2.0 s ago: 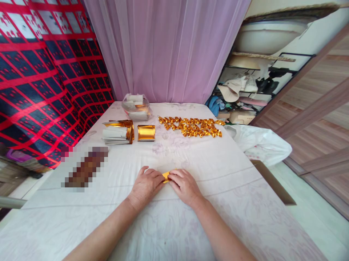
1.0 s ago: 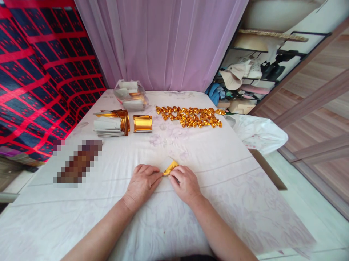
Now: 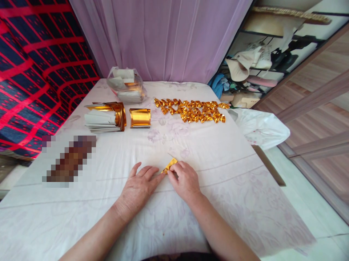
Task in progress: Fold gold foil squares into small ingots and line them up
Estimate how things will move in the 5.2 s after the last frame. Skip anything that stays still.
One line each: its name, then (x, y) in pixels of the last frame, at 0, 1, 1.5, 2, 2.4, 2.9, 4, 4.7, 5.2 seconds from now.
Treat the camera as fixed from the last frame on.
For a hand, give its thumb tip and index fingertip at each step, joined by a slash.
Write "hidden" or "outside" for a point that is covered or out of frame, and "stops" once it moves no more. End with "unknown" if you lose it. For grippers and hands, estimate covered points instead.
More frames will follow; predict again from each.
left hand: (153, 180)/(164, 174) (154, 180)/(164, 173) (153, 179)/(164, 172) (155, 179)/(163, 173) (153, 180)/(164, 173) (156, 181)/(165, 173) (158, 184)/(162, 175) (159, 183)/(162, 175) (169, 186)/(167, 173)
right hand: (170, 170)/(171, 174) (169, 169)/(171, 173) (169, 168)/(171, 173) (173, 170)/(171, 171) (168, 170)/(170, 170) (175, 171)/(172, 171) (175, 170)/(172, 171) (175, 170)/(171, 171) (178, 170)/(172, 169)

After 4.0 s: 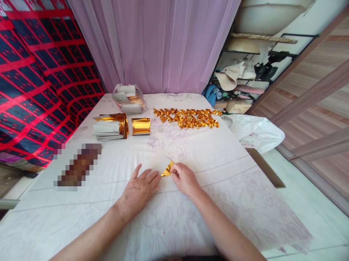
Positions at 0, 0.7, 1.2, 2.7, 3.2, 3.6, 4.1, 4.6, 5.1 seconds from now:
left hand: (158, 186)/(162, 178) (160, 185)/(162, 177) (169, 188)/(167, 176) (161, 171)/(162, 169) stops
right hand: (174, 173)/(171, 174) (174, 173)/(171, 174) (177, 172)/(171, 172) (167, 176)/(164, 175) (169, 174)/(169, 174) (168, 170)/(171, 172) stops

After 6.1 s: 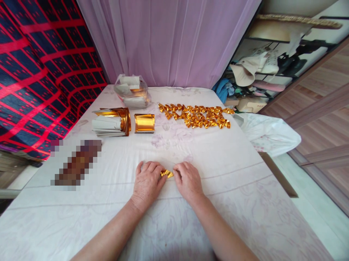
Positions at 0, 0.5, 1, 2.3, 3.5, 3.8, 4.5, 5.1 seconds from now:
left hand: (164, 174)/(164, 172) (164, 174)/(164, 172) (165, 173)/(164, 172) (157, 174)/(164, 171) (164, 175)/(164, 176) stops
right hand: (175, 170)/(174, 172) (174, 173)/(174, 172) (176, 172)/(174, 172) (171, 177)/(167, 175) (175, 174)/(172, 175) (176, 173)/(175, 174) (176, 171)/(180, 175) (176, 170)/(180, 175)

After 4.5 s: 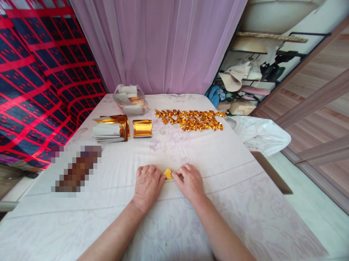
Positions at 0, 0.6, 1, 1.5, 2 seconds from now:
left hand: (163, 174)/(159, 178) (164, 175)/(159, 177) (162, 175)/(165, 173) (162, 176)/(169, 171) (162, 176)/(168, 171)
right hand: (174, 172)/(177, 177) (174, 172)/(178, 177) (177, 173)/(175, 174) (175, 175)/(169, 172) (187, 181)/(176, 175)

